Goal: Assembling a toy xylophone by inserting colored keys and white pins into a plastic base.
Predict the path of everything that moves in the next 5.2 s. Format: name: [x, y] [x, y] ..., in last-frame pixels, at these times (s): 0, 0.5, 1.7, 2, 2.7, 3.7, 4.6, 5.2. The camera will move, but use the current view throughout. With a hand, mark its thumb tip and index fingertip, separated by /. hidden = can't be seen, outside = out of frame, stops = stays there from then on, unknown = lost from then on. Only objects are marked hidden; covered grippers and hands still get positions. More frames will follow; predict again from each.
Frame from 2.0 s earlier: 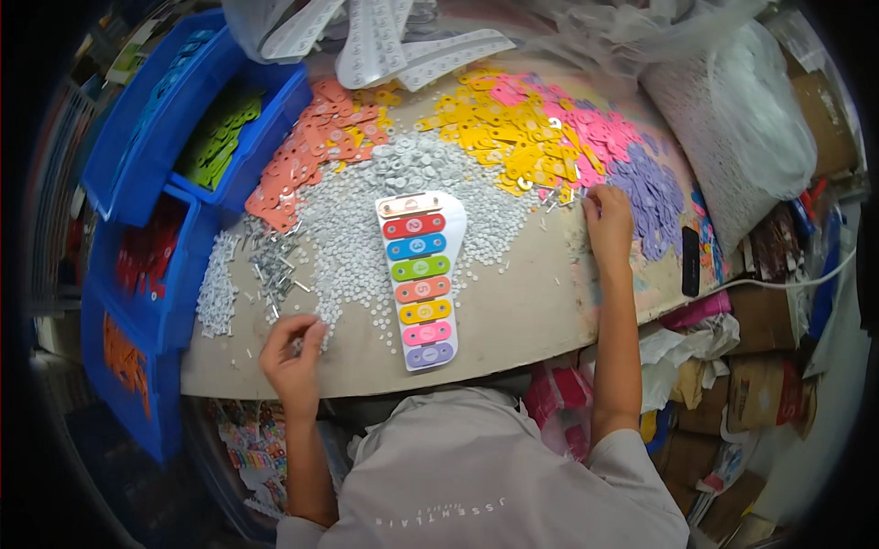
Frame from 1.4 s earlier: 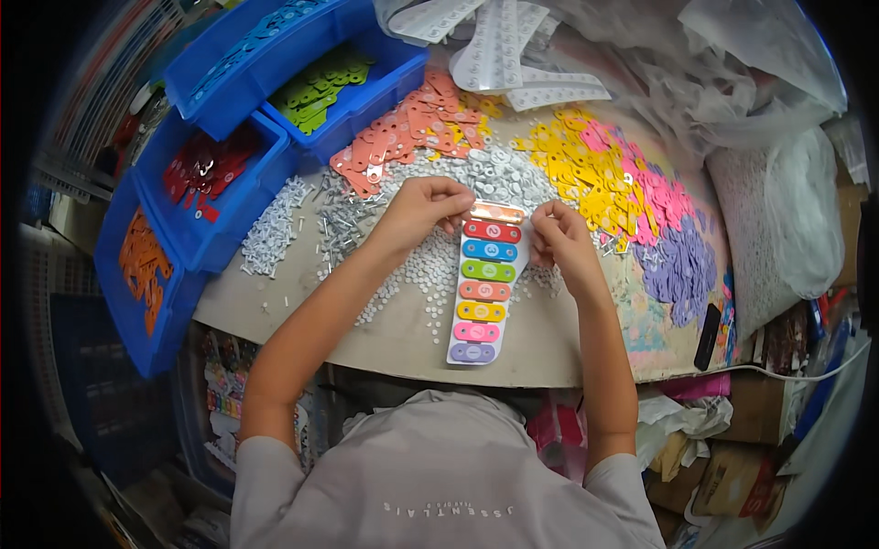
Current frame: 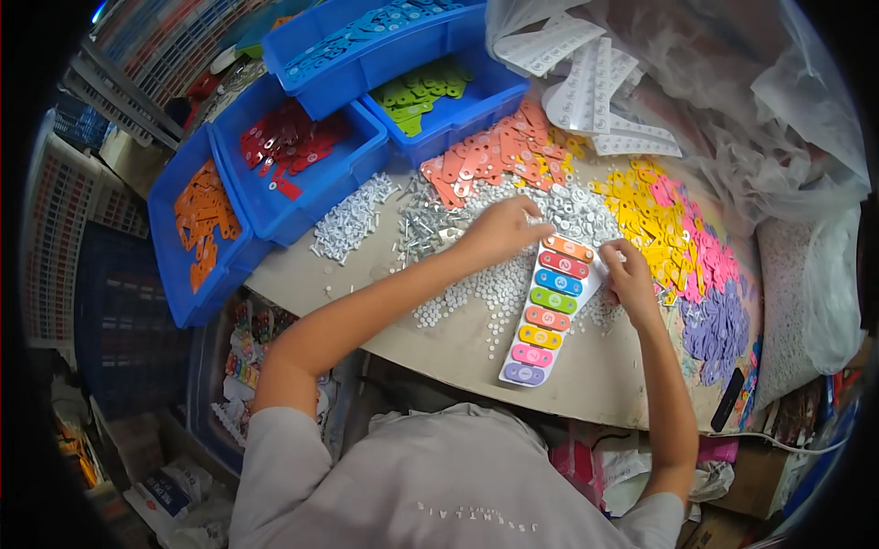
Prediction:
left hand: [539, 226]/[530, 222] [386, 188]/[383, 184] [544, 251]/[545, 255] [548, 253]/[546, 254] [556, 257]/[539, 247] [395, 183]/[390, 180] [533, 267]/[538, 268] [546, 273]/[527, 252]
right hand: [606, 248]/[604, 260] [680, 326]/[680, 325] [606, 274]/[602, 275] [590, 265]/[586, 269] [578, 264]/[589, 270] [686, 326]/[689, 322] [603, 294]/[600, 293] [574, 285]/[597, 266]

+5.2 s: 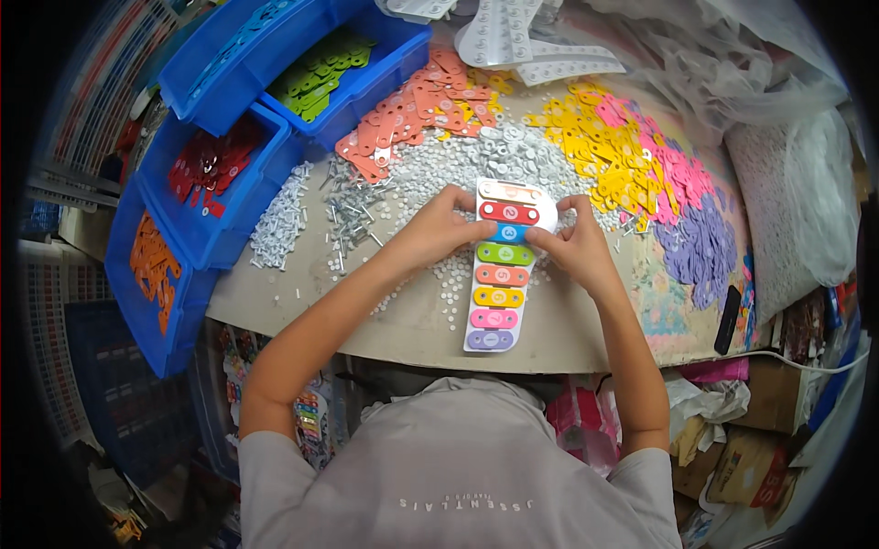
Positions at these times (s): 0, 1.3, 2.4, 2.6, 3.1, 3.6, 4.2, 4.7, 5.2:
right hand: [530, 232]/[552, 206] [558, 273]/[559, 265] [652, 252]/[655, 249] [663, 239]/[666, 235] [640, 232]/[643, 232] [538, 254]/[543, 249] [532, 250]/[544, 256] [528, 251]/[535, 268] [529, 253]/[532, 266]

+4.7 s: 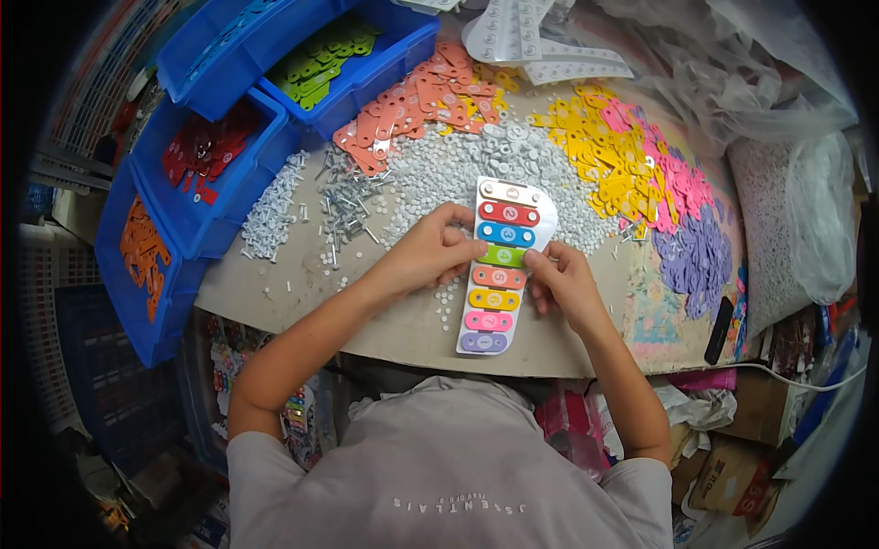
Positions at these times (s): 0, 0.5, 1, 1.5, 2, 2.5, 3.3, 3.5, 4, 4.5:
left hand: [488, 249]/[476, 229] [488, 249]/[484, 248] [502, 248]/[485, 231] [457, 232]/[444, 222] [309, 214]/[300, 215] [348, 250]/[347, 248] [473, 274]/[476, 272] [477, 270]/[476, 262] [505, 273]/[482, 239] [480, 255]/[459, 226]
right hand: [526, 253]/[532, 270] [527, 255]/[529, 268] [527, 253]/[531, 267] [538, 252]/[536, 262] [557, 272]/[556, 276] [675, 257]/[678, 256] [526, 281]/[527, 290] [525, 280]/[527, 289] [522, 274]/[523, 294] [530, 270]/[525, 289]

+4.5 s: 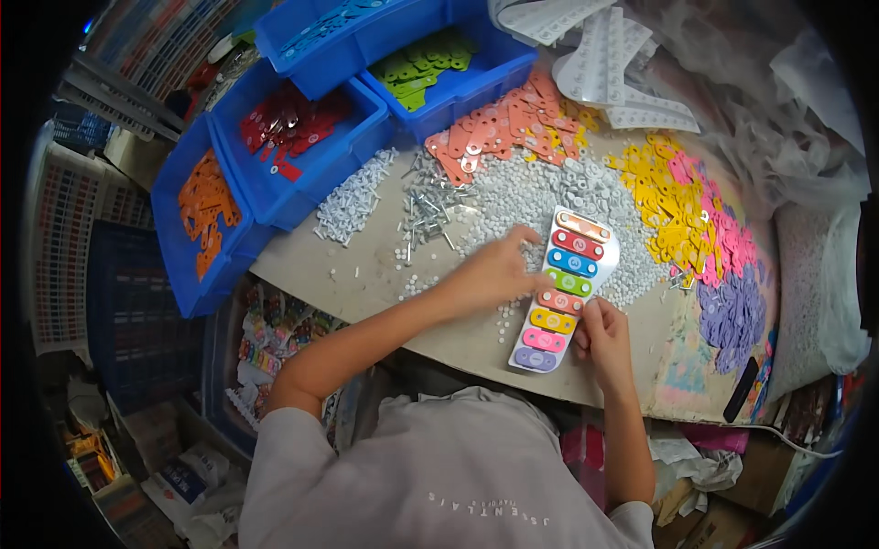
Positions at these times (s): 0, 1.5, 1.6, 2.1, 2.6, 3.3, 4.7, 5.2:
left hand: [545, 278]/[528, 248] [457, 239]/[457, 235] [489, 278]/[490, 274] [529, 319]/[534, 315] [548, 321]/[529, 296] [529, 304]/[516, 291] [517, 339]/[522, 333] [525, 343]/[529, 337]
right hand: [586, 301]/[577, 317] [711, 300]/[714, 296] [675, 308]/[675, 305] [572, 330]/[569, 326] [571, 325]/[570, 327] [569, 322]/[569, 320] [614, 337]/[615, 336] [562, 350]/[560, 347]

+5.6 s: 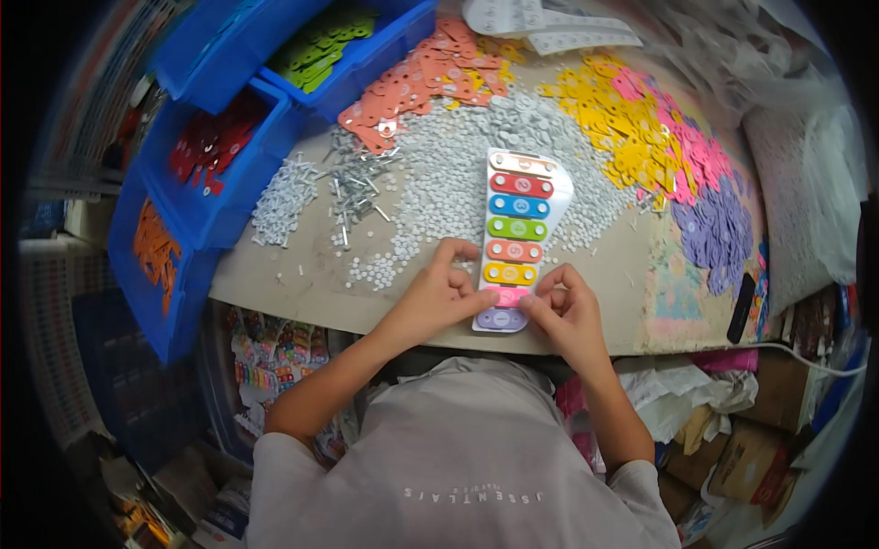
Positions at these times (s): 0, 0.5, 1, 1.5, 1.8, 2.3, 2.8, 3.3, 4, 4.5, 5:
toy xylophone with colored keys: [516, 240] [520, 241] [518, 241] [518, 241] [518, 241] [518, 241] [518, 241] [514, 240] [532, 239] [292, 378] [239, 321]
left hand: [490, 291]/[483, 261] [514, 293]/[513, 251] [331, 201]/[328, 200] [309, 202]/[305, 202] [326, 227]/[321, 224] [419, 278]/[423, 266] [481, 329]/[490, 315] [495, 315]/[477, 279] [508, 328]/[499, 300] [321, 370]/[314, 370] [243, 325]/[239, 338]
right hand: [525, 298]/[537, 296] [523, 295]/[520, 306] [556, 284]/[552, 291] [680, 223]/[681, 220] [683, 218]/[685, 215] [546, 305]/[549, 302] [524, 327]/[531, 323] [519, 320]/[527, 310] [531, 326]/[531, 299] [444, 350]/[443, 336] [476, 290]/[482, 292]

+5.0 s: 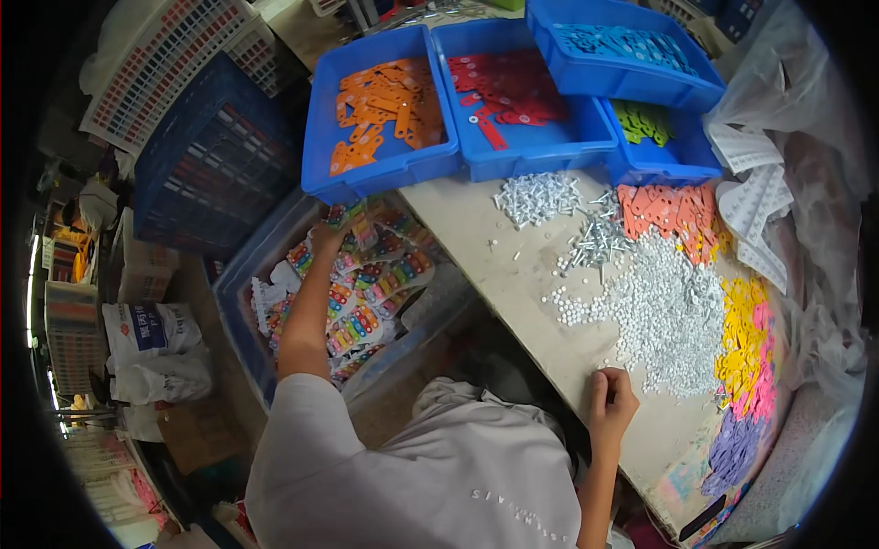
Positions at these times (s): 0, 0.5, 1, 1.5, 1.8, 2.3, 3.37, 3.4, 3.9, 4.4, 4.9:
white plastic xylophone base: [762, 257] [762, 257] [762, 257] [789, 279] [812, 246] [671, 412] [661, 377] stops
left hand: [349, 225]/[331, 229] [547, 365]/[540, 368] [584, 370]/[579, 371] [586, 368]/[580, 369] [586, 367]/[581, 370] [604, 386]/[625, 329] [622, 348]/[634, 327] [618, 327]/[631, 310] [594, 269]/[603, 264] [634, 308]/[640, 301] [652, 339]/[656, 331]
right hand: [602, 373]/[601, 377] [618, 374]/[620, 375] [743, 273]/[752, 265] [773, 278]/[773, 280] [785, 289]/[791, 286] [690, 406]/[686, 376] [714, 406]/[713, 411] [714, 407]/[713, 412] [713, 410]/[714, 413] [670, 344]/[676, 340] [660, 347]/[666, 335]

